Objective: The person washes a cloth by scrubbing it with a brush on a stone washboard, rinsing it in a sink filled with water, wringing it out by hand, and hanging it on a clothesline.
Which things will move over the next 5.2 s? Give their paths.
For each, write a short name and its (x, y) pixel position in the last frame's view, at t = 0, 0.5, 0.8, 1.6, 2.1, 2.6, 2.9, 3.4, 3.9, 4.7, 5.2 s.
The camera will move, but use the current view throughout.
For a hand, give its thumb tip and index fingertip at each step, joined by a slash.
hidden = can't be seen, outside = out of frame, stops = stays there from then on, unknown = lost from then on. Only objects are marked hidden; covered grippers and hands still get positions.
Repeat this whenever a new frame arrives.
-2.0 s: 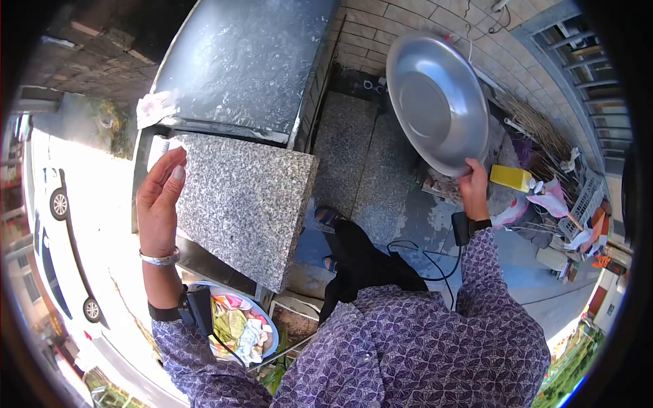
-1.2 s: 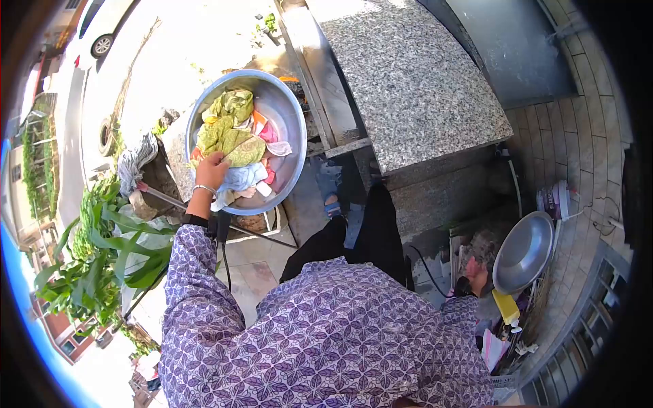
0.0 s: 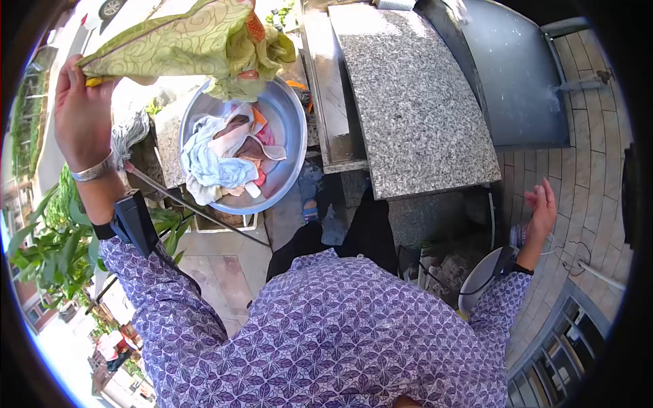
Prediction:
green floral cloth: (209, 46) (277, 115) (278, 114) (270, 115) (417, 20) (408, 104) (408, 103) (404, 122) (399, 123) (431, 2) (400, 110)
white scrubbing brush: (396, 3) (393, 1) (388, 5) (406, 27) (494, 46) (417, 52) (378, 135) (381, 53) (393, 34) (393, 80) (391, 125)
left hand: (78, 66)/(89, 48) (250, 156)/(238, 144) (263, 149)/(247, 139) (243, 141)/(242, 135) outside (389, 154)/(389, 148) (382, 169)/(377, 156) (384, 163)/(379, 149) (379, 182)/(378, 165) (479, 16)/outside (421, 182)/(429, 175)
right hand: (541, 187)/(542, 177) (413, 6)/outside (391, 3)/outside (393, 22)/(394, 14) (492, 26)/(492, 31) (419, 55)/(415, 40) (380, 92)/(363, 70) (378, 57)/(367, 40) (396, 31)/(393, 21) (445, 7)/(444, 1) (401, 109)/(381, 85)

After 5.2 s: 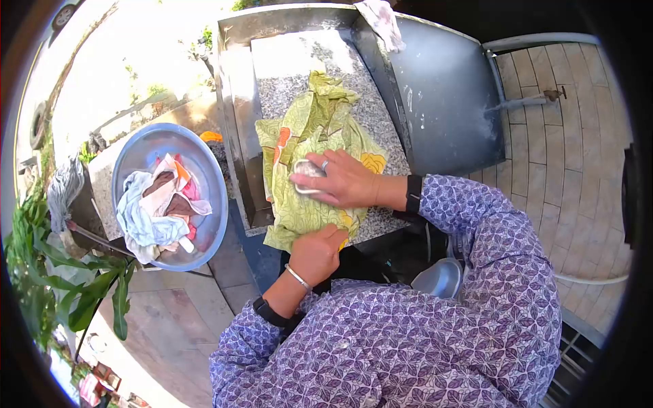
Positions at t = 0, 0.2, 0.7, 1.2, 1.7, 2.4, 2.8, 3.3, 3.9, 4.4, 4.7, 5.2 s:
green floral cloth: (318, 158) (318, 164) (311, 172) (310, 152) (312, 162) (321, 137) (350, 129) (333, 139) stops
white scrubbing brush: (309, 176) (329, 69) (284, 97) (268, 183) (309, 119) (319, 96) (416, 115) (333, 82) (290, 125) (310, 71) (303, 141) (335, 77)
left hand: (337, 244)/(344, 238) (334, 242)/(344, 233) (331, 243)/(341, 231) (331, 244)/(340, 231) (332, 236)/(339, 223) (328, 187)/(335, 174) (315, 136)/(296, 115) (320, 197)/(321, 182) (320, 200)/(325, 178) (318, 198)/(321, 174) (312, 206)/(317, 184) (310, 202)/(314, 182)
right hand: (314, 175)/(293, 154) (325, 76)/(322, 60) (286, 111)/(276, 94) (268, 139)/(252, 120) (313, 135)/(296, 115) (320, 111)/(308, 91) (405, 105)/(404, 94) (337, 98)/(326, 77) (300, 142)/(277, 125) (309, 78)/(302, 61) (312, 157)/(288, 140) (336, 88)/(328, 69)

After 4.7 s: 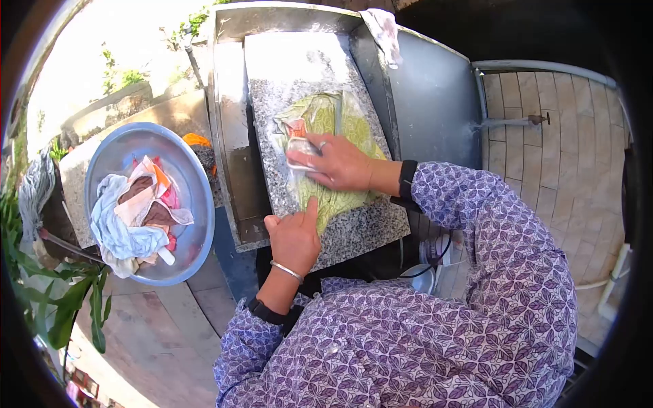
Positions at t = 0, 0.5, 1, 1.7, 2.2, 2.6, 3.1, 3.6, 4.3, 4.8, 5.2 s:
green floral cloth: (332, 153) (333, 154) (330, 153) (328, 164) (336, 151) (383, 143) (342, 165) (337, 165) (335, 166) (323, 176) (316, 174)
white scrubbing brush: (303, 155) (334, 87) (323, 68) (306, 91) (349, 81) (418, 107) (342, 116) (350, 88) (348, 99) (352, 90) (327, 100)
left hand: (310, 224)/(315, 201) (307, 219)/(313, 199) (308, 217)/(312, 194) (306, 219)/(312, 198) (311, 219)/(316, 197) (393, 150)/(388, 138) (313, 223)/(309, 223) (313, 225)/(309, 225) (317, 168)/(320, 158) (270, 222)/(274, 210) (264, 223)/(259, 203)
right hand: (311, 173)/(288, 154) (334, 99)/(327, 77) (320, 84)/(316, 66) (312, 103)/(301, 82) (347, 88)/(343, 67) (420, 96)/(425, 83) (341, 132)/(337, 108) (349, 100)/(347, 78) (349, 110)/(348, 87) (351, 99)/(348, 79) (328, 110)/(325, 89)

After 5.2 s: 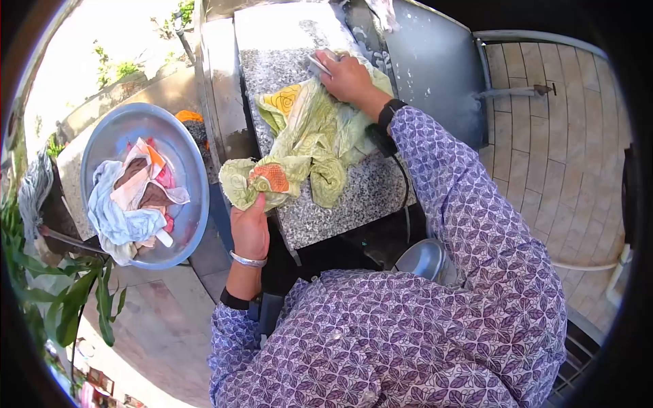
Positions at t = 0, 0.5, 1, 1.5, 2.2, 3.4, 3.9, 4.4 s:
green floral cloth: (311, 138) (303, 135) (294, 143) (300, 125) (389, 76) (300, 156) (291, 165) (274, 167)
white scrubbing brush: (321, 65) (338, 61) (344, 131) (377, 114) (520, 109) (322, 57) (328, 64) (255, 114)
left hand: (257, 192)/(252, 172) (258, 193)/(254, 173) (251, 181)/(248, 163) (285, 144)/(252, 111) (417, 134)/(384, 118) (248, 257)/(245, 231) (198, 298)/(198, 271) (189, 315)/(188, 290)
right hand: (323, 75)/(318, 54) (330, 58)/(324, 36) (343, 139)/(321, 126) (385, 111)/(363, 100) (555, 131)/(503, 63) (316, 76)/(315, 56) (326, 78)/(326, 63) (263, 134)/(244, 111)

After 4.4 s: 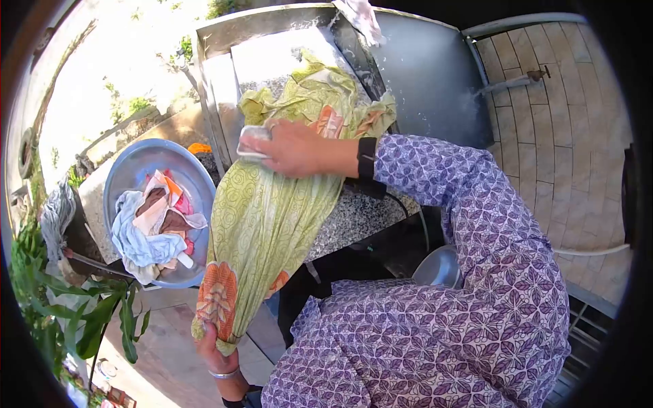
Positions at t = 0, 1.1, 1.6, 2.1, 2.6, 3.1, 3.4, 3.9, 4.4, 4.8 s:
green floral cloth: (279, 189) (337, 122) (335, 114) (317, 148) (317, 144) (316, 147) (313, 151) (317, 145) (314, 155) (313, 147)
white scrubbing brush: (256, 143) (378, 158) (422, 122) (314, 99) (302, 180) (299, 150) (306, 131) (302, 187) (294, 128) (321, 148)
left hand: (205, 323)/(206, 302) (333, 148)/(328, 141) (329, 185)/(328, 172) (306, 226)/(300, 224) (308, 243)/(309, 230) (305, 249)/(304, 240) (309, 240)/(302, 222) (310, 246)/(315, 236) (312, 247)/(319, 229) (313, 249)/(318, 227)
right hand: (265, 160)/(246, 140) (373, 178)/(376, 144) (420, 116)/(434, 93) (316, 113)/(312, 91) (310, 199)/(287, 176) (309, 147)/(292, 120) (311, 150)/(296, 121) (312, 179)/(289, 156) (305, 145)/(284, 125) (326, 156)/(308, 134)

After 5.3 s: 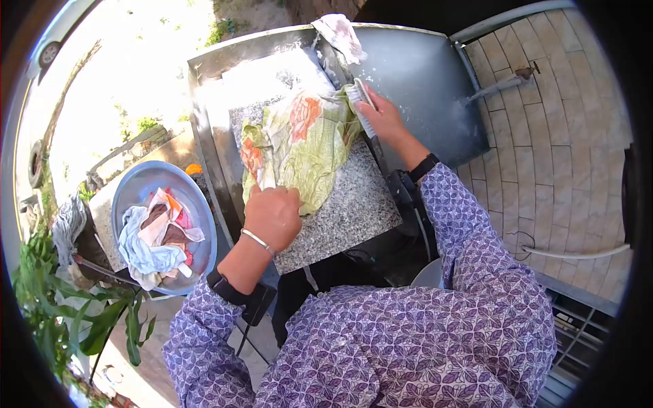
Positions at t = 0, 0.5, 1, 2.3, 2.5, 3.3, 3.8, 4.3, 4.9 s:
green floral cloth: (301, 148) (324, 113) (304, 137) (289, 169) (293, 159) (288, 167) (289, 157) (292, 162) (291, 164)
white scrubbing brush: (361, 107) (410, 124) (304, 95) (272, 90) (265, 174) (286, 125) (268, 169) (266, 144) (301, 95)
left hand: (297, 207)/(291, 205) (283, 173)/(288, 165) (290, 240)/(292, 238) (283, 229)/(289, 221) (281, 230)/(285, 224) (281, 226)/(285, 221) stops
right hand: (358, 103)/(362, 83) (408, 117)/(413, 104) (307, 105)/(304, 86) (277, 99)/(271, 84) (278, 185)/(251, 170) (292, 136)/(282, 117) (276, 181)/(255, 166) (275, 157)/(251, 143) (307, 110)/(302, 90)

